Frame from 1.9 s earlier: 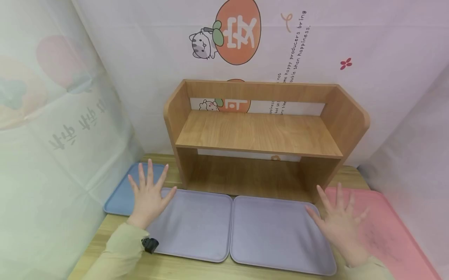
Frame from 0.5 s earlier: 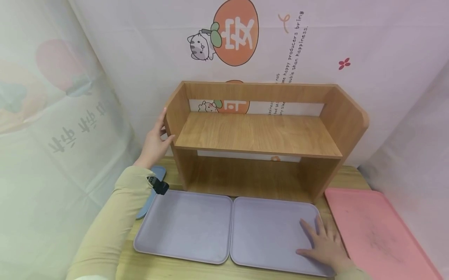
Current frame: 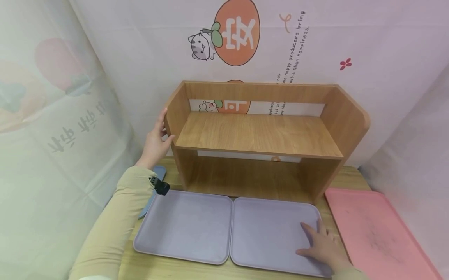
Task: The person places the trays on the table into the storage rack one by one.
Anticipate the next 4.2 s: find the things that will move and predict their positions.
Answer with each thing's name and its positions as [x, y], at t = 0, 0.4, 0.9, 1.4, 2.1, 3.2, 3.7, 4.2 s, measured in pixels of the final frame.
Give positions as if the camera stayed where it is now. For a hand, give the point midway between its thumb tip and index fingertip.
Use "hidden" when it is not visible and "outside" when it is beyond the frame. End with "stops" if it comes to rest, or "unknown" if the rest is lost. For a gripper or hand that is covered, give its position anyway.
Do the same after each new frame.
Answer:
lavender plastic tray: [279, 234] [280, 235] [282, 236] [283, 236] [286, 237] [281, 220] [266, 213] [252, 206]
right hand: [304, 239] [309, 237] [315, 235] [317, 232] [330, 233] [332, 216] [318, 208] [310, 199]

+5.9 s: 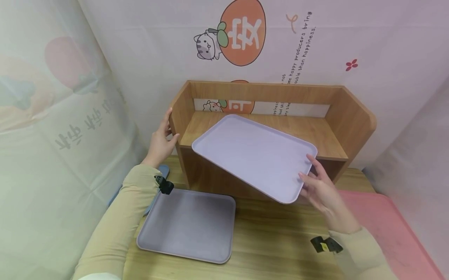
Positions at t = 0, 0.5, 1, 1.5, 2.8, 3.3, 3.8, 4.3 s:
lavender plastic tray: [257, 155] [253, 149] [248, 147] [247, 147] [245, 151] [241, 153] [236, 156] [226, 156]
right hand: [308, 165] [299, 162] [290, 163] [304, 157] [306, 162] [302, 169] [292, 176] [279, 177]

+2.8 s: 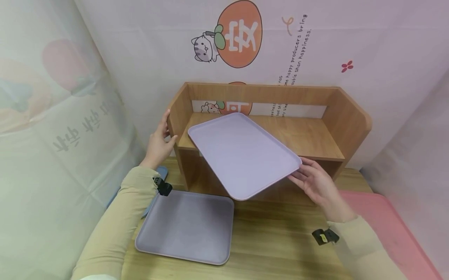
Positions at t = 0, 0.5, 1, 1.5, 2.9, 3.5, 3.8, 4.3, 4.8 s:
lavender plastic tray: [243, 152] [238, 154] [233, 157] [223, 157] [221, 146] [219, 142] stops
right hand: [303, 162] [299, 169] [289, 176] [276, 177] [263, 173] [259, 166] stops

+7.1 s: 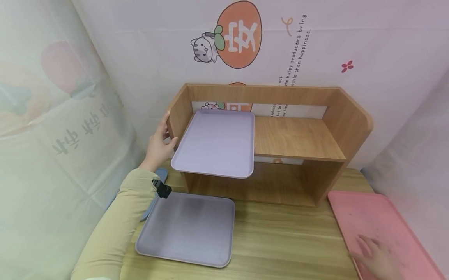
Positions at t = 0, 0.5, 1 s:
pink plastic tray: [382, 240] [381, 240] [370, 239]
right hand: [358, 241] [352, 254] [347, 243]

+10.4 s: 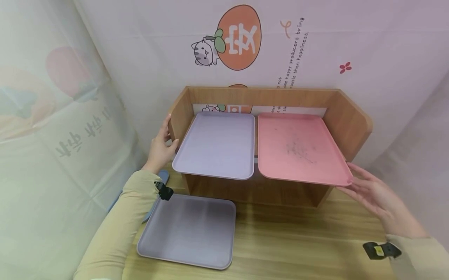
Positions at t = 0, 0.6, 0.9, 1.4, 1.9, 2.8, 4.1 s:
lavender plastic tray: [191, 229] [191, 229] [191, 229] [191, 229] [191, 229] [191, 230] [203, 232]
right hand: [353, 172] [356, 176] [349, 187] [305, 208] [271, 219] [236, 230] [249, 235]

